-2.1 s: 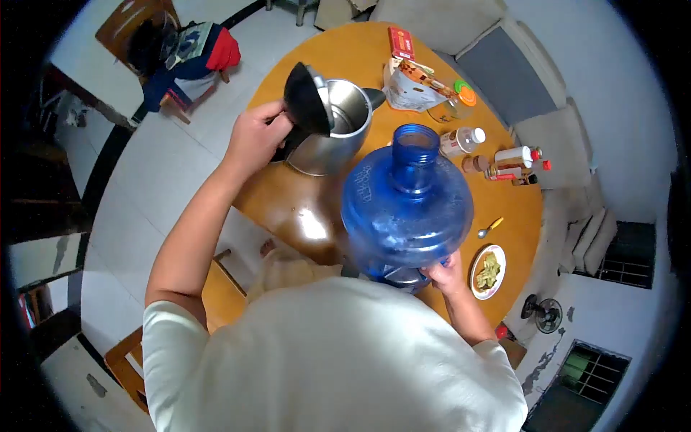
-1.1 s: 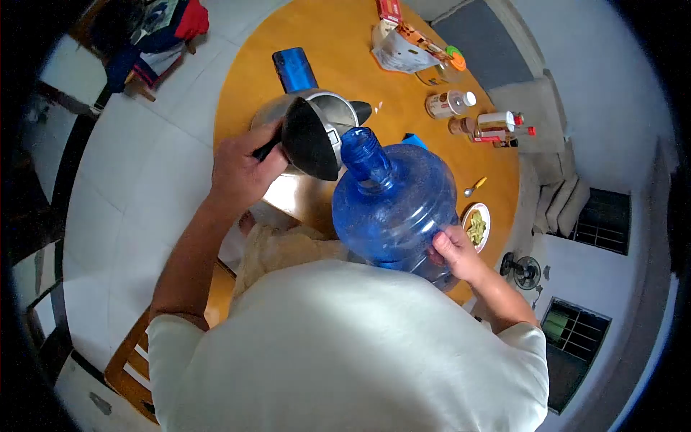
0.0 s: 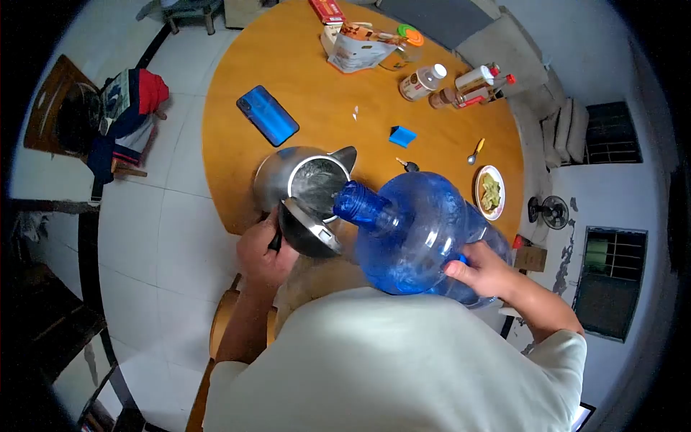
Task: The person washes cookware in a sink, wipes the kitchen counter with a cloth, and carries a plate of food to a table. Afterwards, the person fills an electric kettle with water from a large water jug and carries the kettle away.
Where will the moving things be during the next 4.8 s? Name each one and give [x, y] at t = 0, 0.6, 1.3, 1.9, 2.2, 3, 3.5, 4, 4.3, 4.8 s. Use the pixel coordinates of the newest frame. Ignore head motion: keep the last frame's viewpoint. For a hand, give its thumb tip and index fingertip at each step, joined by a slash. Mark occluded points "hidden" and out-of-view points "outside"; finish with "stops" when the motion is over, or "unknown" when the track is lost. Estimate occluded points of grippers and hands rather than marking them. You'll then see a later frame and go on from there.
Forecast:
large blue water jug: [423, 234] [420, 236] [412, 231] [413, 232] [415, 233] [414, 233] [410, 234] [411, 231] [416, 218] [419, 145]
left hand: [291, 226]/[281, 207] [287, 227]/[276, 203] [281, 222]/[263, 214] [281, 221]/[264, 215] [281, 222]/[263, 213] [283, 222]/[264, 213] [282, 222]/[265, 211] [279, 221]/[262, 214] [281, 224]/[266, 223] [274, 233]/[254, 217]
right hand: [448, 269]/[446, 263] [443, 272]/[438, 258] [440, 267]/[428, 253] [436, 268]/[429, 254] [438, 270]/[428, 247] [436, 270]/[427, 249] [434, 270]/[428, 253] [442, 250]/[456, 264] [476, 236]/[464, 253] [478, 164]/[464, 187]

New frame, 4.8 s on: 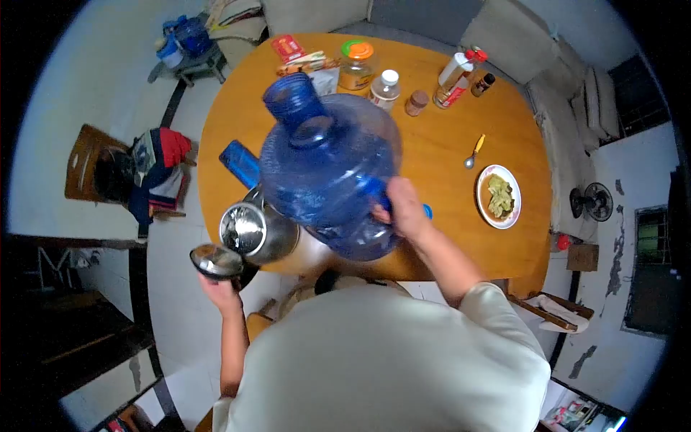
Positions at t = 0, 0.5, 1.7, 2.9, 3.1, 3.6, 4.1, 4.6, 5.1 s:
stainless steel electric kettle with black lid: [257, 231] [257, 231] [253, 231] [243, 235] [243, 236] [243, 235] [243, 237] [226, 245] [248, 233]
large blue water jug: [333, 173] [299, 114] stops
round blue jug cap: [426, 212] [426, 212] [407, 125] [279, 49] [273, 51] [284, 42] [290, 46] [295, 47] [298, 50]
left hand: [223, 266]/[211, 255] [220, 270]/[218, 263] [222, 267]/[225, 262] [226, 264]/[219, 263] [228, 265]/[221, 264] [227, 267]/[220, 263] [228, 268]/[222, 262] [227, 277]/[198, 256] [242, 280]/[229, 264]
right hand: [386, 179]/[382, 208] [327, 128]/[321, 142] [397, 133]/[399, 111] [247, 36]/[279, 25] [243, 49]/[240, 24] [244, 63]/[257, 46] [256, 51]/[255, 20] [265, 52]/[275, 30] [376, 197]/[373, 191]

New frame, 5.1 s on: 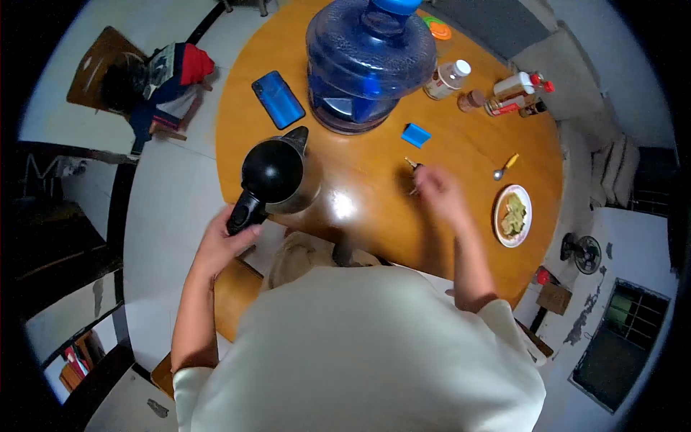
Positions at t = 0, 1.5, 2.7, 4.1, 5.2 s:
stainless steel electric kettle with black lid: [278, 176] [354, 288] outside outside outside
left hand: [255, 229]/[244, 206] [310, 267]/[336, 286] [468, 429]/[452, 423] unknown
right hand: [422, 180]/[419, 172] [348, 348]/[349, 349] outside outside outside

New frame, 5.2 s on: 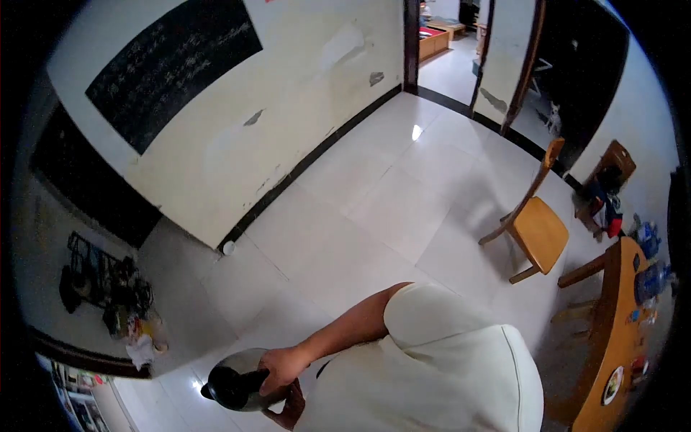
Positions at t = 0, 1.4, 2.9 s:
stainless steel electric kettle with black lid: [244, 381] [145, 390] [89, 398]
right hand: [267, 392]/[276, 383] [138, 383]/[145, 380] [85, 396]/[89, 396]

